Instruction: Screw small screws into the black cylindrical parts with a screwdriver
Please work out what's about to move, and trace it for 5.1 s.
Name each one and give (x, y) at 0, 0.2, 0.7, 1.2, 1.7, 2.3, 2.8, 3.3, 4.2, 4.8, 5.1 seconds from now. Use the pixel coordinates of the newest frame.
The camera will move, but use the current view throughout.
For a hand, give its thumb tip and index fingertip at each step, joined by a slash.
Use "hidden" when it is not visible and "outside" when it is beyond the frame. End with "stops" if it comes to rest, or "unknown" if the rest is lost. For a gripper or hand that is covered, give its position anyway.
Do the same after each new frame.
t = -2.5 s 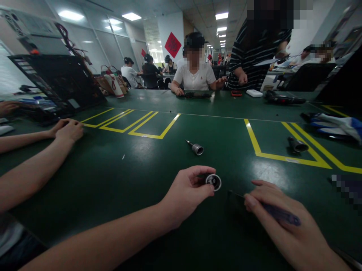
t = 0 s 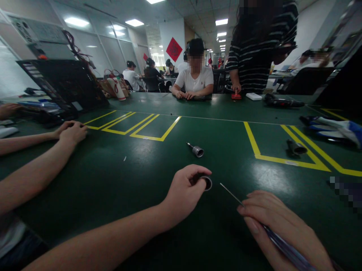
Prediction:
purple-handled screwdriver: (269, 233) (257, 204) (251, 204) (243, 176) (235, 150) (235, 150) (235, 151) (233, 157) (228, 162) stops
dark metal cylindrical socket: (205, 182) (191, 164) (177, 150) hidden hidden hidden (195, 137) stops
dark metal cylindrical socket: (196, 151) (196, 151) (196, 151) (201, 148) (208, 140) (213, 138) (211, 163) (201, 160) stops
left hand: (205, 180)/(212, 173) (194, 165)/(198, 156) (182, 151)/(182, 146) (206, 154)/(201, 145) (214, 146)/(208, 140) (216, 148)/(213, 137) (218, 174)/(211, 158) (204, 165)/(202, 163) (203, 170)/(203, 166) stops
right hand: (248, 219)/(239, 215) (242, 200)/(233, 195) (236, 198)/(226, 196) (233, 173)/(227, 172) (227, 148)/(222, 148) (227, 149)/(222, 149) (225, 149)/(222, 148) (234, 151)/(229, 157) (226, 158)/(221, 163) stops

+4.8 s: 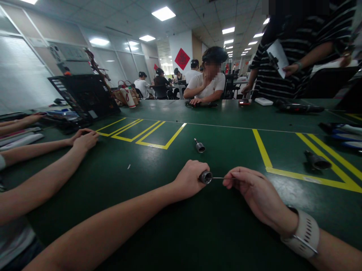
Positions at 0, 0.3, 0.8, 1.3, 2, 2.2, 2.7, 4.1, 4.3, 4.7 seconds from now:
purple-handled screwdriver: (233, 179) (234, 179) (241, 178) (242, 178) (245, 176) (246, 174) (243, 183) (232, 182) (229, 179) (231, 179)
left hand: (206, 181)/(207, 178) (205, 179)/(206, 176) (204, 177)/(206, 173) (210, 183)/(211, 178) (210, 181)/(210, 171) (212, 179)/(211, 171) (207, 176)/(205, 175) (203, 179)/(206, 179) (204, 179)/(206, 179) (203, 178)/(206, 176)
right hand: (231, 172)/(228, 177) (233, 173)/(230, 178) (235, 172)/(232, 177) (231, 173)/(229, 180) (243, 167)/(243, 175) (245, 165)/(245, 172) (230, 176)/(226, 181) (226, 175)/(223, 182) (228, 173)/(225, 180) (230, 172)/(227, 178)

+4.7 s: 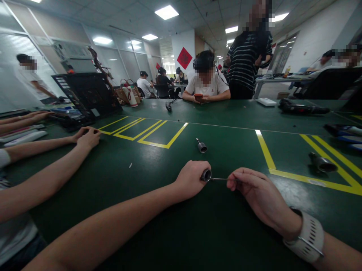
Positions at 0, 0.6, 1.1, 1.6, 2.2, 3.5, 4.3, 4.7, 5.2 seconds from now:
purple-handled screwdriver: (234, 180) (243, 180) (248, 179) (239, 196) (236, 183) (246, 177) (238, 176) (236, 177) (209, 164)
dark metal cylindrical socket: (206, 175) (203, 172) (204, 174) (205, 174) (203, 170) (206, 174) (210, 181) (213, 185) (204, 185)
left hand: (205, 178)/(208, 176) (205, 176)/(206, 173) (207, 178)/(208, 173) (203, 179)/(208, 176) (203, 176)/(207, 173) (204, 177)/(209, 174) (202, 179)/(213, 179) (205, 183)/(220, 183) (188, 166)/(197, 158)
right hand: (233, 172)/(230, 179) (236, 172)/(236, 180) (242, 171)/(239, 178) (227, 192)/(220, 195) (223, 180)/(217, 179) (243, 168)/(242, 176) (225, 174)/(222, 175) (223, 173)/(219, 173) (201, 193)/(201, 180)

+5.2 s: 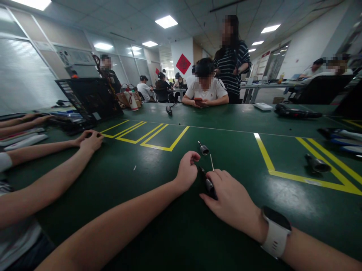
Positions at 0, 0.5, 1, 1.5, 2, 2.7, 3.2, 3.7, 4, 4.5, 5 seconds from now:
purple-handled screwdriver: (213, 165) (218, 157) (248, 146) (249, 144) (258, 143) (278, 144) (277, 143) (266, 150) (237, 170) (232, 189) (232, 178)
dark metal cylindrical socket: (204, 149) (204, 149) (204, 149) (205, 147) (208, 164) (217, 206) (215, 203) (207, 187) (197, 174) (203, 183) (201, 181)
dark metal cylindrical socket: (208, 185) (213, 165) (242, 150) (241, 150) (250, 148) hidden hidden hidden (272, 156) stops
left hand: (192, 168)/(200, 160) (192, 166)/(197, 158) (193, 157)/(197, 151) (210, 145)/(208, 142) (213, 156)/(208, 156) (233, 218)/(216, 204) (234, 229)/(214, 201) (216, 194)/(210, 186) (210, 179)/(203, 177) (207, 184)/(206, 186) (205, 182)/(204, 183)
right hand: (205, 193)/(205, 181) (216, 175)/(213, 177) (240, 157)/(240, 160) (238, 159)/(240, 155) (247, 158)/(250, 155) (264, 154)/(266, 157) (263, 155)/(265, 155) (255, 144)/(250, 142) (231, 160)/(223, 167) (217, 184)/(214, 192) (222, 172)/(220, 178)

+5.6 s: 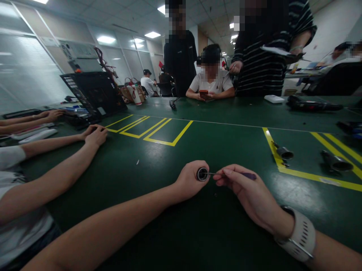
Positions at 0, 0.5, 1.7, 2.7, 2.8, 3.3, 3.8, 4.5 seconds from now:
purple-handled screwdriver: (235, 175) (231, 174) (238, 175) (243, 177) (240, 182) (233, 176) (232, 180) (234, 173)
left hand: (208, 177)/(207, 178) (208, 178)/(207, 178) (206, 179)/(207, 179) (209, 176)/(206, 172) (209, 176)/(206, 172) (205, 171)/(203, 171) (203, 172)/(202, 171) (203, 174)/(204, 174)
right hand: (224, 169)/(219, 173) (227, 167)/(223, 170) (232, 169)/(231, 175) (232, 170)/(228, 175) (226, 175)/(221, 179) (221, 171)/(217, 171) (219, 175)/(215, 175) (231, 167)/(227, 170)

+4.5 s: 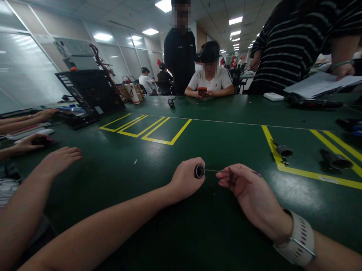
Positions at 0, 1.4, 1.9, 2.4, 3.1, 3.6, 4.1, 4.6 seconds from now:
purple-handled screwdriver: (232, 172) (221, 179) (243, 156) (243, 155) (261, 156) (247, 160) (239, 165) (232, 180)
dark metal cylindrical socket: (199, 171) (189, 157) (200, 166) (201, 170) (199, 168) (202, 162) stops
left hand: (202, 174)/(202, 174) (199, 157)/(195, 158) (209, 175)/(208, 169) (203, 172)/(209, 165) (202, 167)/(208, 162) (202, 166)/(204, 154) (204, 166)/(203, 153) (205, 168)/(204, 154)
right hand: (229, 166)/(225, 170) (224, 183)/(212, 186) (235, 160)/(233, 160) (235, 159)/(232, 154) (253, 143)/(256, 157) (245, 147)/(245, 158) (233, 161)/(231, 163) (223, 179)/(219, 181)

